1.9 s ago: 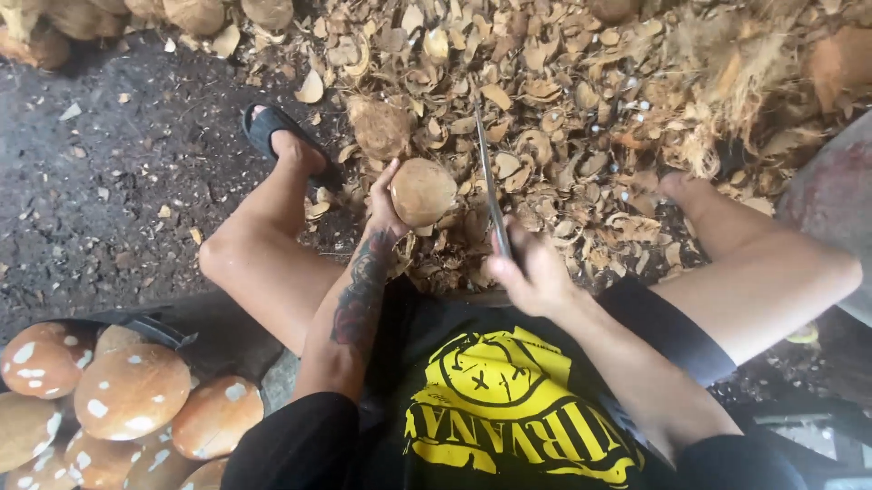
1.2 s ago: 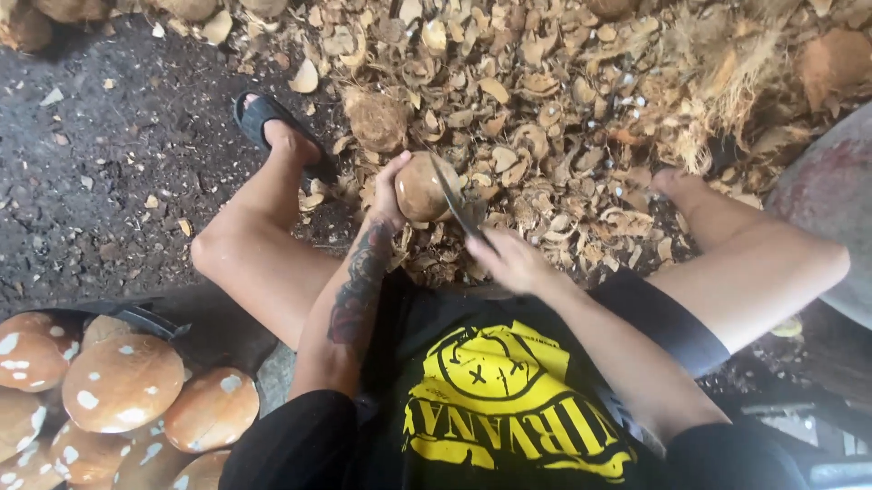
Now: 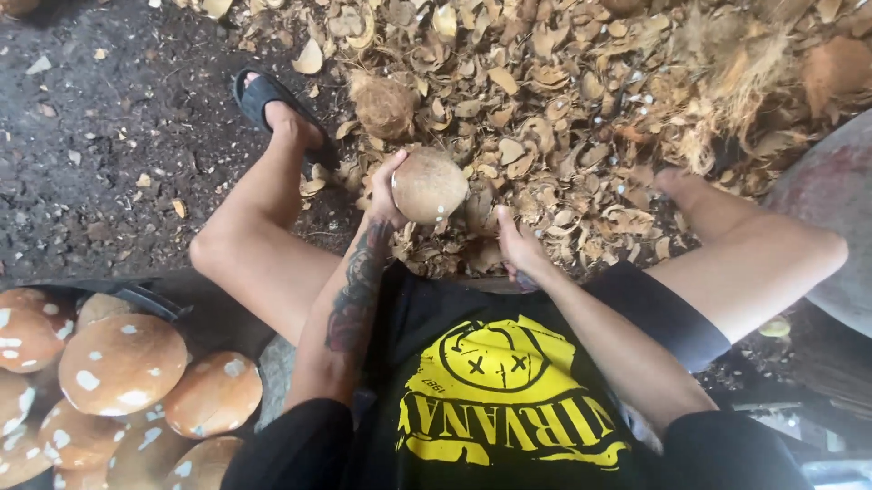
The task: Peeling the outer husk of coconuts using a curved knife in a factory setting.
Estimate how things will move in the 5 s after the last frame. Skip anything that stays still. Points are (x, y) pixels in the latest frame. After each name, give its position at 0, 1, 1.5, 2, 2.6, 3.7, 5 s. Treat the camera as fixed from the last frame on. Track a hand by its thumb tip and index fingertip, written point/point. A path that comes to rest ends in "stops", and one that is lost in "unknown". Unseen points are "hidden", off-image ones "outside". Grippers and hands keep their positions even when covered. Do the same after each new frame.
curved knife: (486, 211) (457, 203) (441, 212) (446, 214) (473, 211) (468, 205) (466, 242)
smooth white-spotted coconut: (428, 186) (422, 196) (416, 194) (421, 200) (422, 197) (419, 197) (427, 204)
left hand: (399, 150)/(425, 151) (405, 159)/(418, 160) (392, 160)/(407, 162) (402, 166)/(414, 167) (408, 158)/(424, 162) (390, 156)/(416, 156) (404, 172)/(422, 177)
right hand: (500, 209)/(501, 253) (460, 229)/(467, 250) (448, 244)/(466, 260) (446, 242)/(464, 256) (483, 214)/(488, 240) (472, 226)/(480, 244) (465, 302)/(475, 257)

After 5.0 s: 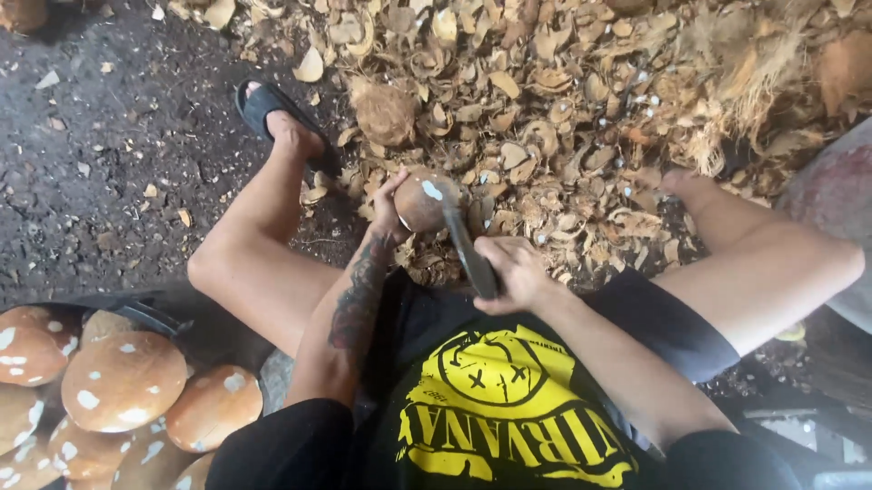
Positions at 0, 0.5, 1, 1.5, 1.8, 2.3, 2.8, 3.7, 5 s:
curved knife: (463, 242) (468, 236) (461, 237) (463, 209) (490, 204) (494, 215) (537, 172) (532, 177) hidden
smooth white-spotted coconut: (426, 201) (429, 205) (422, 197) (429, 197) (425, 196) (427, 194) (427, 198) (436, 180) outside
left hand: (402, 169)/(421, 173) (411, 170)/(427, 178) (390, 166)/(416, 169) (404, 166)/(427, 167) (392, 167)/(430, 151) (390, 164)/(416, 159) (402, 169)/(421, 168) (401, 150)/(416, 151) outside
right hand: (464, 302)/(474, 256) (463, 303)/(471, 247) (459, 309)/(471, 261) (459, 278)/(472, 228) (501, 214)/(500, 254) (505, 209)/(496, 253) (524, 216)/(541, 198) (458, 145)/(460, 149) (54, 412)/outside

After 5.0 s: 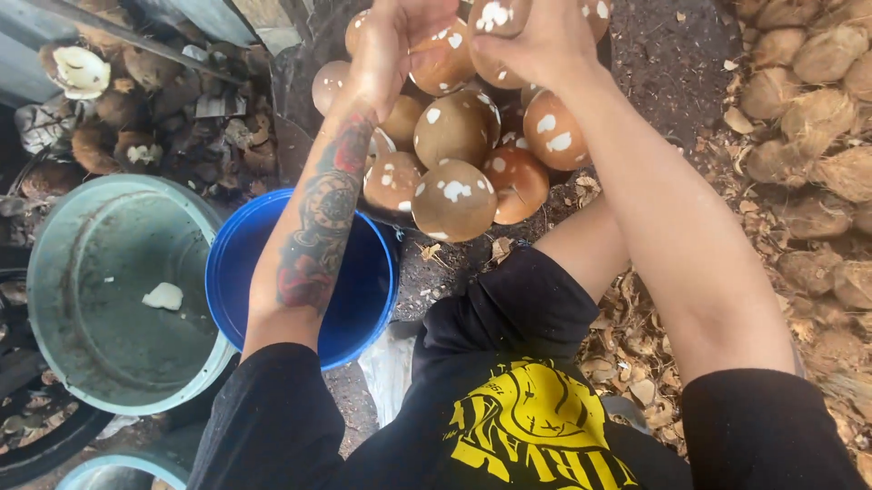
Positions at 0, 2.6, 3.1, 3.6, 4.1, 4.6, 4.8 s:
curved knife: hidden (713, 321) (757, 365) (823, 384) (677, 309) (672, 324) (692, 336)
smooth white-spotted coconut: (504, 38) hidden (572, 61) stops
hairy brown coconut: hidden (698, 153) (691, 293) (692, 250) (653, 250) (641, 246) (637, 248)
tuft of coconut husk: hidden hidden hidden (706, 297) (668, 291) (666, 277) (661, 279)
left hand: outside (666, 112)/(684, 39) (730, 259)/(723, 259) (725, 209)/(718, 234) (665, 219)/(657, 230) (644, 217)/(645, 228) (639, 217)/(640, 226)
right hand: (485, 44)/outside (668, 303)/(668, 302) (710, 330)/(700, 331) (755, 356)/(750, 351) (636, 322)/(628, 323) (639, 335)/(637, 333) (641, 341)/(639, 342)

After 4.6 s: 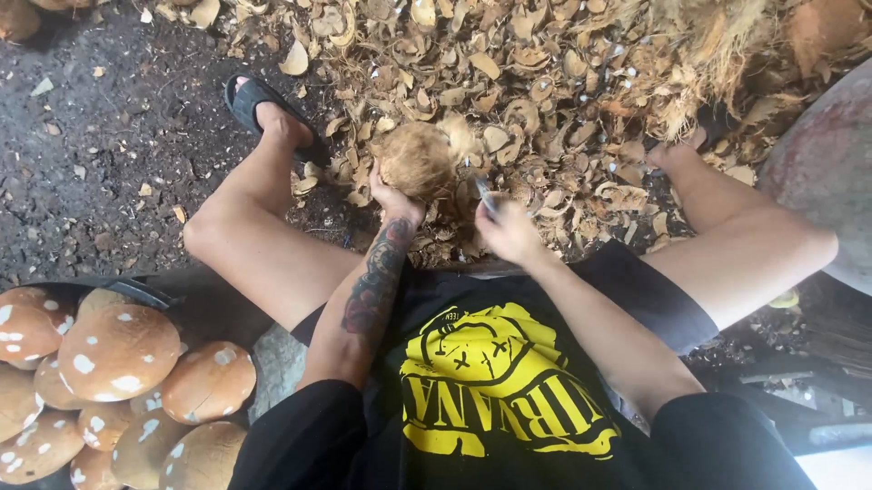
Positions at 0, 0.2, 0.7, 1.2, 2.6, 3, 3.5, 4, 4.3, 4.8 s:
curved knife: (481, 188) (493, 181) (478, 182) (538, 166) (514, 172) (511, 172) (527, 197) stops
hairy brown coconut: (416, 159) (419, 162) (412, 160) (413, 160) (417, 168) (425, 164) (473, 167) (472, 178) (457, 166) (458, 195)
tuft of coconut husk: (458, 137) (462, 140) (452, 129) (472, 167) (481, 170) (487, 156) (529, 148) (534, 157) (526, 147) (483, 145)
left hand: (378, 157)/(399, 146) (380, 159)/(399, 149) (373, 164)/(392, 155) (369, 135)/(384, 124) (376, 145)/(398, 136) (387, 148)/(413, 143) (448, 177)/(441, 136) (438, 163)/(464, 138) (429, 142)/(469, 120) (450, 178)/(492, 120)
right hand: (490, 221)/(489, 221) (490, 232)/(488, 238) (475, 230)/(476, 244) (522, 223)/(520, 231) (524, 217)/(531, 199) (515, 210)/(522, 207) (534, 102)/(534, 141) (539, 89)/(532, 139) (589, 50)/(554, 119) (566, 62)/(537, 111)

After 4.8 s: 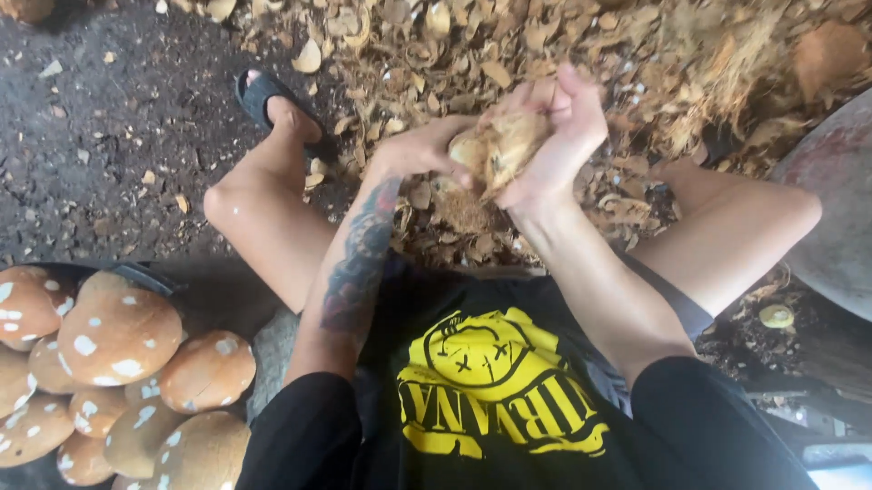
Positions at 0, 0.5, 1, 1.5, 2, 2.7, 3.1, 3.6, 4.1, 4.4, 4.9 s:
hairy brown coconut: (461, 204) (444, 185) (413, 194) (425, 203) (468, 211) (460, 195) (465, 201) (439, 163) (461, 189) (454, 189) (466, 215)
tuft of coconut husk: (501, 147) (735, 46) (860, 82) (700, 84) (730, 68) hidden hidden hidden hidden hidden hidden
left hand: (454, 186)/(497, 133) (422, 185)/(457, 158) (367, 194)/(393, 177) (388, 201)/(408, 186) (456, 223)/(463, 158) (445, 189)/(452, 154) (465, 196)/(453, 158) (403, 141)/(437, 139) (428, 173)/(447, 168) (425, 169)/(449, 162) (439, 196)/(459, 184)
right hand: (577, 78)/(546, 123) (698, 90)/outside (746, 59)/outside (727, 80)/(757, 60) (485, 164)/(490, 167) (590, 79)/(586, 85) (500, 158)/(503, 163) (476, 182)/(479, 153) (551, 137)/(552, 138) (468, 177)/(479, 160) (523, 175)/(522, 182)

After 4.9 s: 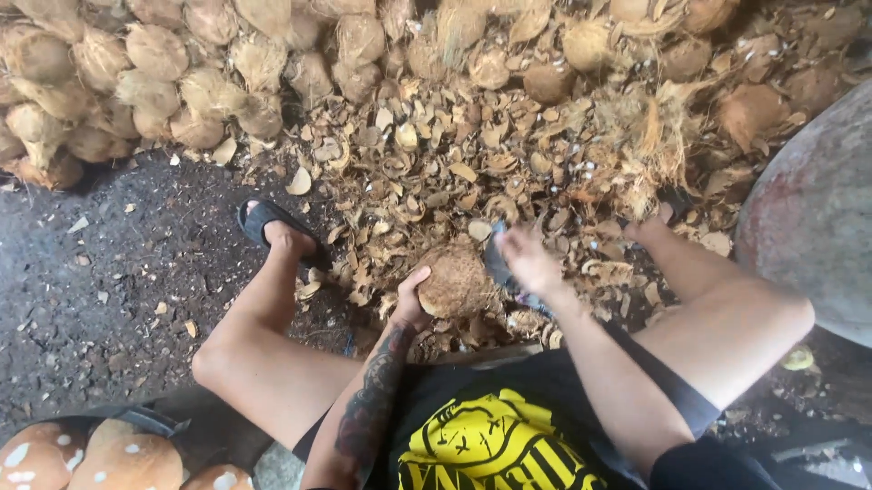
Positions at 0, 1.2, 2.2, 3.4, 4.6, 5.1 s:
curved knife: (499, 269) (499, 269) (486, 230) (431, 278) (489, 280) (442, 270)
hairy brown coconut: (454, 280) (404, 298) (411, 253) (405, 254) (415, 254) (416, 252)
left hand: (426, 267)/(444, 252) (380, 292)/(386, 277) (368, 243)/(392, 237) (375, 234)/(396, 227) (383, 239)/(403, 233) (383, 239)/(403, 230)
right hand: (499, 236)/(501, 241) (633, 119)/(697, 100) (501, 255)/(514, 252) (473, 329)/(477, 337) (476, 330)/(479, 336) (464, 345)/(471, 363)

